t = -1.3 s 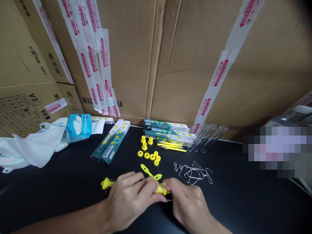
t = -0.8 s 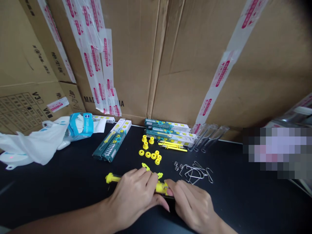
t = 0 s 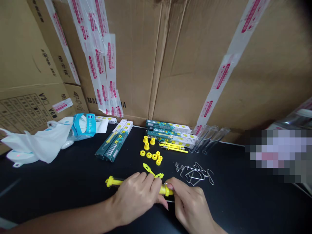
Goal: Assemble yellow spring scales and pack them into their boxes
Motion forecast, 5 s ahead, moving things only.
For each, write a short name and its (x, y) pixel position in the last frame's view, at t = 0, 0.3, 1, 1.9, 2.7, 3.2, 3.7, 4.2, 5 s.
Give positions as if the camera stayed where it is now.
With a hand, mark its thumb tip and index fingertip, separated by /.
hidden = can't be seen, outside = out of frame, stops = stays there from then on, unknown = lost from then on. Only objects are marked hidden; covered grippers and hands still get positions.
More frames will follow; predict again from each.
yellow spring scale with clear tube: (139, 186) (139, 186) (134, 175) (140, 176) (141, 180) (142, 180) (144, 178) (140, 179) (140, 180)
metal wire loop handle: (173, 197) (172, 196) (172, 179) (179, 177) (173, 186) (188, 177) (185, 176) (179, 177) (183, 177)
left hand: (172, 201)/(155, 189) (171, 199)/(155, 188) (157, 178)/(153, 168) (160, 176)/(162, 171) (165, 187)/(163, 173) (167, 188)/(161, 177) (164, 184)/(165, 174) (166, 184)/(163, 179) (165, 183)/(165, 177)
right hand: (177, 187)/(167, 194) (176, 186)/(168, 195) (174, 172)/(167, 176) (184, 171)/(174, 167) (175, 181)/(164, 176) (188, 170)/(181, 184) (170, 182)/(187, 184) (165, 186)/(183, 187) (169, 180)/(179, 183)

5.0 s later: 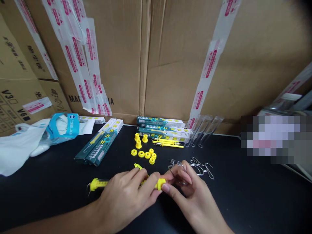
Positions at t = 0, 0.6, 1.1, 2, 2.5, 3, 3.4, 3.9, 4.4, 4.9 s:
yellow spring scale with clear tube: (128, 185) (140, 168) (125, 159) (126, 160) (124, 159) (139, 143) (156, 140) (159, 154) (163, 155) (163, 157)
metal wire loop handle: (179, 174) (190, 143) (143, 119) (149, 114) (148, 119) (174, 107) (183, 112) (195, 136) (201, 141) (203, 139)
left hand: (158, 184)/(158, 177) (154, 169)/(159, 149) (124, 131)/(143, 133) (124, 137)/(142, 147) (128, 135)/(143, 138) (129, 143)/(145, 138) (148, 173)/(156, 143) (128, 178)/(151, 156) (128, 178)/(152, 160) (131, 178)/(153, 160)
right hand: (162, 180)/(175, 182) (164, 156)/(194, 164) (129, 131)/(152, 134) (134, 121)/(161, 128) (123, 135)/(157, 128) (155, 110)/(180, 109) (172, 110)/(189, 111) (183, 134)/(191, 137) (189, 134)/(200, 141) (188, 134)/(205, 139)

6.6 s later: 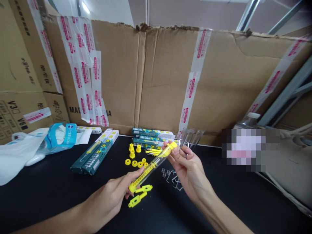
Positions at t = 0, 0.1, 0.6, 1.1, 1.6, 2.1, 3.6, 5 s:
yellow spring scale with clear tube: (153, 166) (153, 166) (152, 167) (153, 166) (151, 167) (151, 166) (127, 173) (127, 181)
metal wire loop handle: (183, 148) (183, 148) (184, 148) (183, 148) (176, 147) (178, 147) (164, 167) (170, 172)
left hand: (123, 188)/(143, 171) (123, 189)/(143, 171) (127, 190)/(143, 171) (129, 191)/(143, 173) (127, 193)/(142, 175) (124, 191)/(142, 171) (129, 175)/(143, 166) (145, 183)/(149, 169)
right hand: (171, 148)/(180, 148) (171, 148)/(180, 150) (171, 148)/(181, 150) (170, 148)/(182, 149) (169, 148)/(178, 149) (171, 147)/(181, 148) (150, 172)/(169, 174) (155, 179)/(172, 180)

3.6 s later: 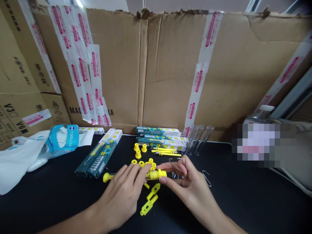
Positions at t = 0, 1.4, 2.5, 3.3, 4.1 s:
yellow spring scale with clear tube: (136, 176) (136, 185) (136, 188) (138, 183) (137, 186)
metal wire loop handle: (176, 168) (183, 174) (177, 177) (178, 174) (182, 176)
left hand: (138, 178)/(151, 168) (155, 187)/(158, 170) (159, 190)/(157, 182) (155, 185)/(158, 172) (158, 187)/(159, 171)
right hand: (161, 175)/(182, 176) (167, 183)/(185, 183) (163, 184)/(180, 185) (165, 178)/(181, 182) (166, 183)/(185, 185)

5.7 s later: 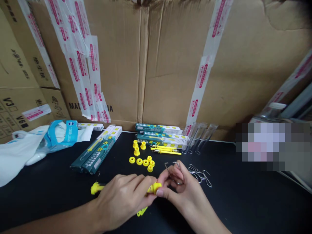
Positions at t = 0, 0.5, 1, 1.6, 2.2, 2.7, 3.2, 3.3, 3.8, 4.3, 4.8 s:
yellow spring scale with clear tube: (127, 189) (130, 183) (143, 167) (129, 168) (115, 170) (113, 168) (122, 163) (123, 162) (127, 162) (133, 185) (135, 183)
metal wire loop handle: (174, 173) (178, 171) (180, 146) (142, 124) (128, 123) (130, 128) (139, 128) (140, 127) (157, 138) (196, 186) (179, 180)
yellow rod with metal spring: hidden hidden hidden hidden hidden hidden hidden (149, 163) (161, 172) (178, 168) (178, 168)
left hand: (155, 190)/(152, 189) (157, 185)/(157, 179) (162, 166)/(159, 162) (142, 144)/(138, 146) (121, 148)/(123, 145) (120, 147)/(126, 149) (128, 149)/(134, 147) (128, 149)/(135, 146) (143, 156)/(145, 152) (150, 186)/(154, 180) (157, 185)/(158, 174)
right hand: (152, 186)/(174, 182) (160, 178)/(174, 182) (162, 157)/(179, 160) (143, 139)/(151, 136) (125, 140)/(137, 134) (114, 143)/(141, 136) (122, 145)/(142, 135) (124, 143)/(141, 136) (138, 147)/(162, 147) (200, 177)/(191, 194) (167, 179)/(167, 174)

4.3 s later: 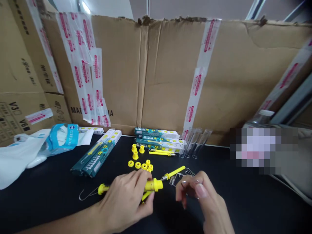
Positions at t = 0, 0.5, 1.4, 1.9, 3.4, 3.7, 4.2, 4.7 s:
metal wire loop handle: (191, 188) (175, 183) hidden hidden hidden hidden (176, 219) hidden
left hand: (148, 189)/(152, 183) (155, 187)/(156, 177) (155, 189)/(156, 179) (167, 213)/(161, 189) (167, 200)/(153, 195) (164, 194)/(152, 194) (163, 194)/(153, 192) (165, 200)/(159, 181)
right hand: (194, 178)/(186, 195) (164, 181)/(164, 177) (162, 185)/(157, 189) (158, 198)/(162, 217) (164, 180)/(174, 208) (163, 197)/(164, 201) (161, 179)/(170, 210) (168, 190)/(167, 199)

